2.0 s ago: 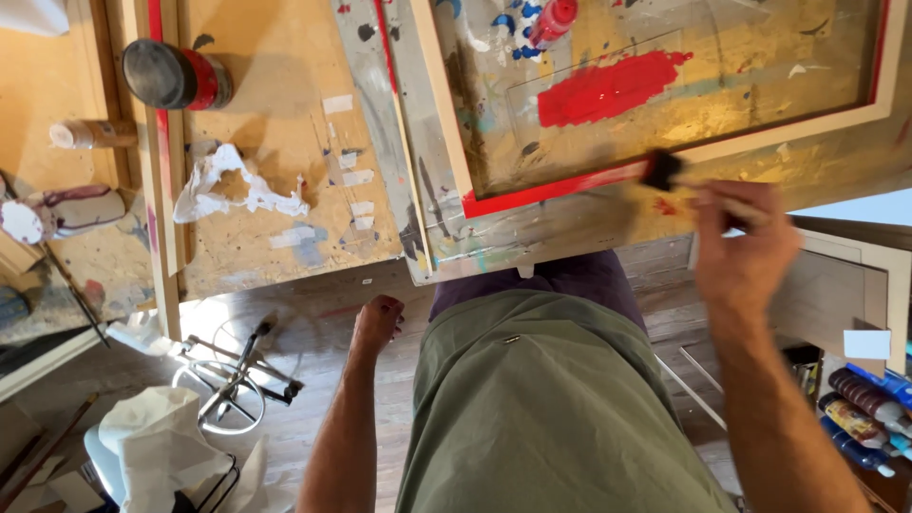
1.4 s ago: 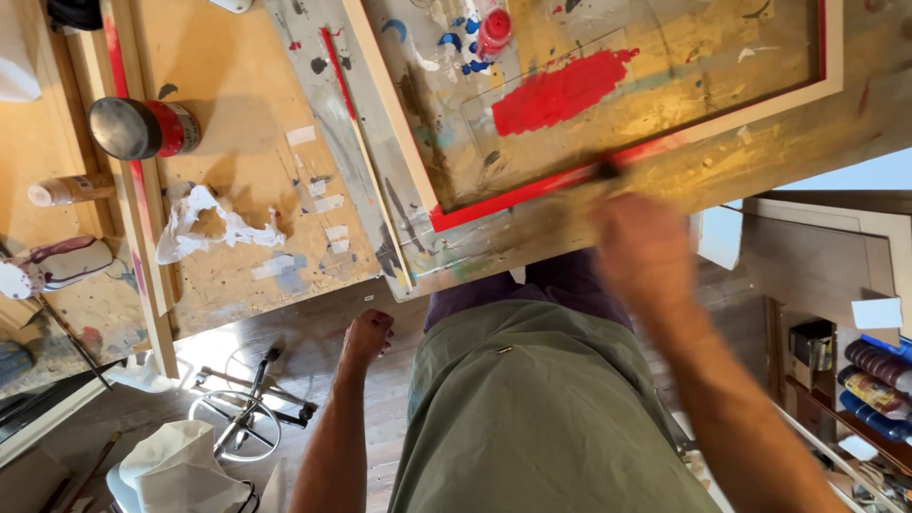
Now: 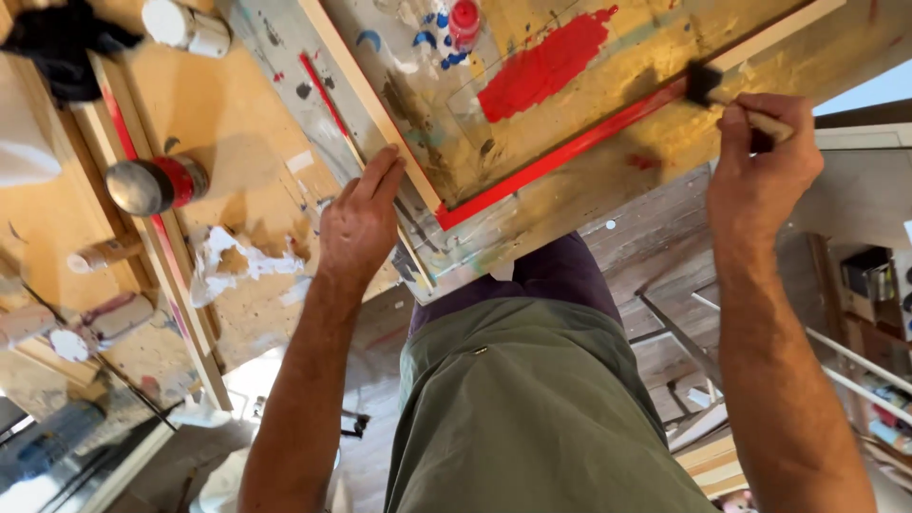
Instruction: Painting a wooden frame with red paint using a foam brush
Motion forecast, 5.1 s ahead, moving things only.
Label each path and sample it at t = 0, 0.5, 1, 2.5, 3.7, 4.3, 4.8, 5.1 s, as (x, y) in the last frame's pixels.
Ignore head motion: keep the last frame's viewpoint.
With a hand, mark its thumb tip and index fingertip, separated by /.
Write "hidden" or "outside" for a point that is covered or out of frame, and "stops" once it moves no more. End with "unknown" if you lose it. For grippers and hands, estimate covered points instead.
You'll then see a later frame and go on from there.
black foam brush with wooden handle: (730, 103) (705, 124) (665, 103) (710, 94) (816, 37) (765, 84) outside (890, 2)
wooden frame partly painted red: (563, 71) (554, 70) (551, 64) (552, 44) (572, 12) outside outside outside
left hand: (373, 195)/(399, 161) (379, 199)/(400, 166) (372, 205)/(395, 166) (376, 207)/(400, 164) (392, 203)/(408, 168) stops
right hand: (739, 107)/(744, 104) (719, 117)/(723, 116) (664, 110)/(674, 100) (737, 89)/(738, 84) (813, 70)/(797, 71) (782, 83)/(796, 82) outside (882, 12)/outside

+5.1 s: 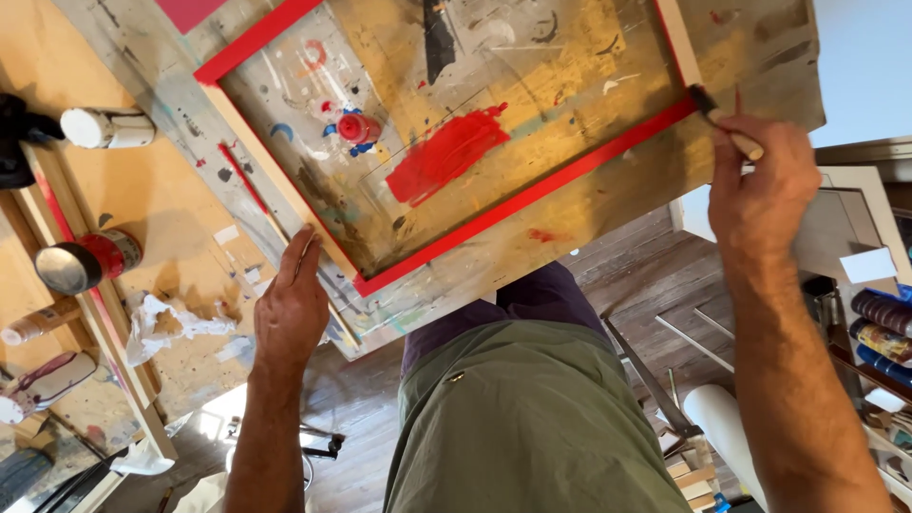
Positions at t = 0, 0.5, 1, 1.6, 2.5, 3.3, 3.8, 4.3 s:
black foam brush with wooden handle: (722, 121) (526, 213) (353, 316) (356, 318) outside hidden hidden hidden
wooden frame partly painted red: (445, 103) (441, 122) (420, 163) (419, 180) (453, 101) (479, 135) (469, 178) (459, 176)
left hand: (303, 280)/(318, 241) (303, 278)/(315, 242) (289, 274)/(306, 246) (282, 276)/(306, 243) (282, 227)/(268, 200) (431, 321)/(401, 310) (525, 330)/(506, 321) (529, 310)/(520, 308)
right hand: (719, 127)/(728, 121) (536, 227)/(539, 230) (366, 335)/(364, 323) (363, 327)/(369, 334) outside unknown

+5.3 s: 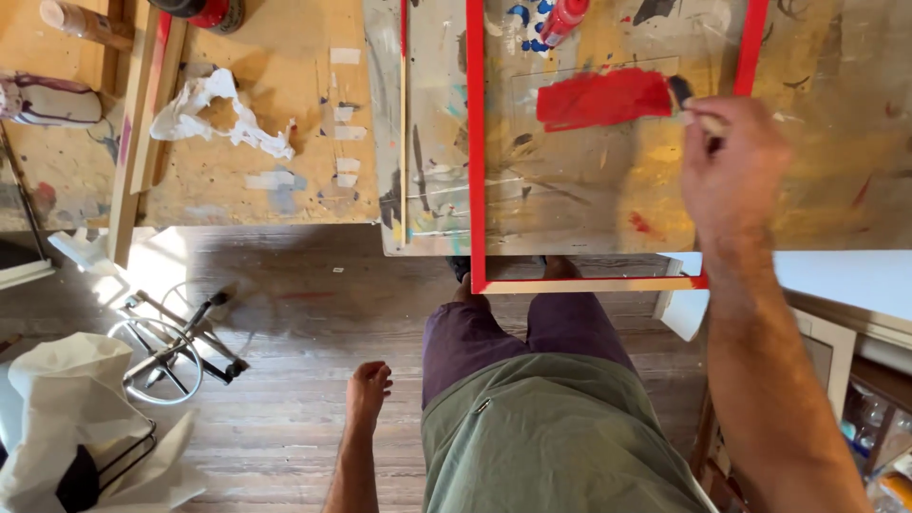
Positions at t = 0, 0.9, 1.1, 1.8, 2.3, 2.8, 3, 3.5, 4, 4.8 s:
black foam brush with wooden handle: (695, 108) (574, 243) (536, 317) (530, 314) (521, 309) (535, 311) (588, 308) (620, 311) (691, 310) (702, 304)
wooden frame partly painted red: (606, 114) (606, 114) (606, 114) (601, 208) (599, 208) (599, 210) (596, 204) (600, 203) (598, 194) (597, 174)
left hand: (386, 368)/(386, 366) (357, 342)/(359, 336) (377, 323)/(381, 306) (452, 297)/(461, 265) (451, 297)/(461, 265) (448, 298)/(461, 267) stops
right hand: (683, 113)/(694, 103) (594, 247)/(595, 247) (545, 322)/(547, 318) (532, 325)/(536, 324) (532, 320)/(535, 318) (542, 335)/(540, 328) (601, 319)/(602, 320) (619, 317)/(621, 316) (690, 312)/(697, 311) (686, 323)/(686, 323)

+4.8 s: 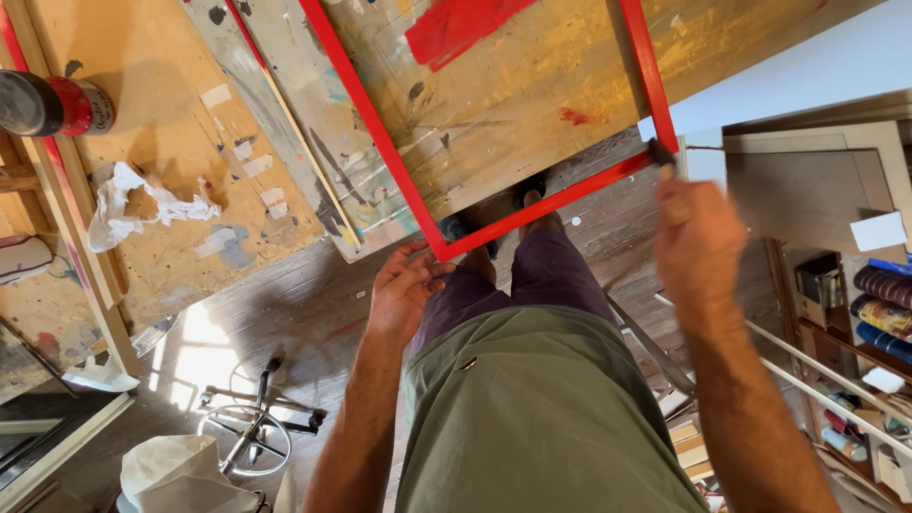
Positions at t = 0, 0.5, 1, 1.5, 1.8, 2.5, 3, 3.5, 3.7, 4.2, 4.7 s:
black foam brush with wooden handle: (665, 171) (655, 206) (588, 227) (487, 254) (595, 204) (551, 222) (520, 236) (509, 257) (529, 237) (535, 239) (623, 188)
wooden frame partly painted red: (492, 93) (486, 89) (488, 95) (489, 101) (495, 102) (499, 105) (505, 104) (506, 109) (507, 104) (499, 96) (497, 92)
left hand: (424, 276)/(424, 245) (422, 279)/(425, 245) (419, 283)/(423, 244) (419, 283)/(425, 242) (425, 282)/(431, 242) (427, 271)/(435, 235) (430, 266)/(435, 225) (431, 267)/(435, 227) (430, 267)/(435, 227) (430, 269)/(437, 235) (430, 270)/(437, 239)
right hand: (659, 197)/(659, 198) (646, 224)/(649, 223) (600, 245)/(591, 244) (509, 252)/(505, 253) (598, 225)/(592, 240) (546, 231)/(539, 227) (526, 246)/(525, 242) (526, 250)/(533, 250) (535, 251)/(537, 250) (559, 239)/(560, 237) (663, 201)/(659, 199)

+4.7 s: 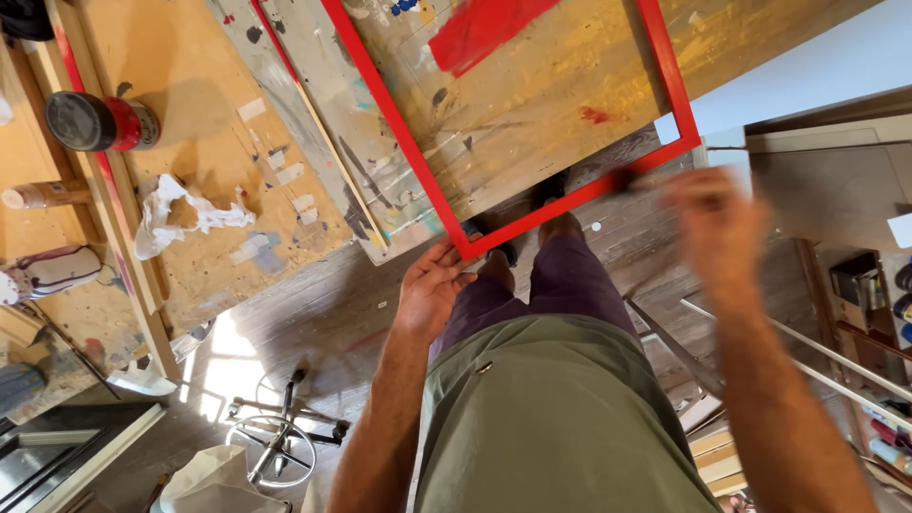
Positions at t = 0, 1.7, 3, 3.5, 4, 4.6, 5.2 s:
black foam brush with wooden handle: (648, 181) outside hidden hidden (725, 149) (690, 133) (642, 76)
wooden frame partly painted red: (520, 93) outside outside (543, 69) stops
crumpled clear plastic: (140, 379) (140, 379) (140, 379) (140, 379) (170, 360) (172, 420) (295, 271)
left hand: (456, 270)/(462, 239) outside (596, 204)/(583, 202) (287, 347)/(294, 351) (188, 342)/(170, 349) (164, 418)/(151, 414) (319, 235)/(332, 224)
right hand: (689, 192)/(686, 190) outside unknown

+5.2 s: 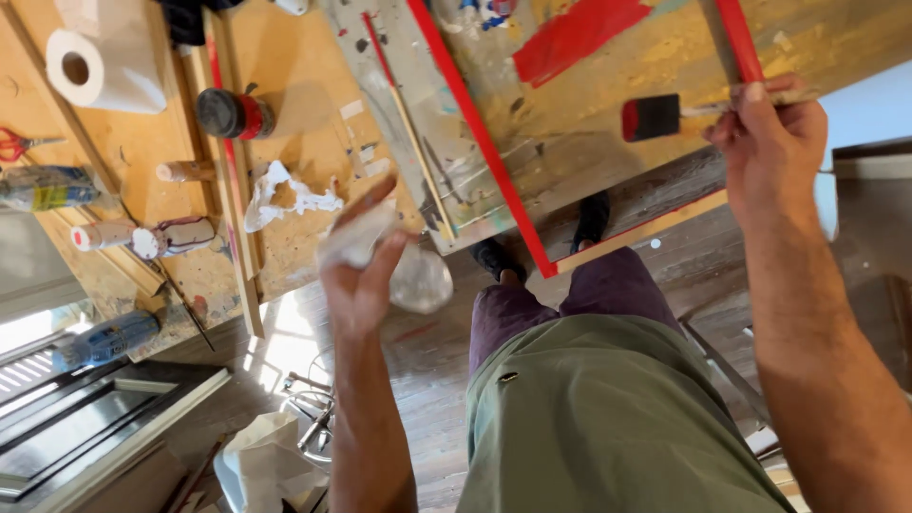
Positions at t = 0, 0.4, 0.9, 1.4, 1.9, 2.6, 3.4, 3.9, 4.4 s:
black foam brush with wooden handle: (698, 111) (746, 126) (750, 137) (781, 182) (785, 184) (796, 196) (645, 18) (614, 24) (643, 31)
crumpled clear plastic: (388, 259) (334, 173) (309, 185) (322, 187) stops
small red paint bottle: (499, 7) (499, 7) (499, 7) outside (571, 6) (571, 17) hidden hidden hidden
left hand: (404, 233)/(414, 225) (336, 152)/(329, 138) (327, 195)/(265, 186) outside (540, 19)/(545, 4) (515, 48)/(541, 17) (515, 9)/outside (479, 86)/(458, 67) (562, 315)/(559, 301)
right hand: (748, 87)/(759, 99) (795, 106)/(797, 118) (802, 119)/(806, 134) (838, 171)/(836, 178) (840, 174)/(831, 178) (849, 189)/(840, 193) outside/(703, 8) outside/(646, 15) outside/(677, 2)

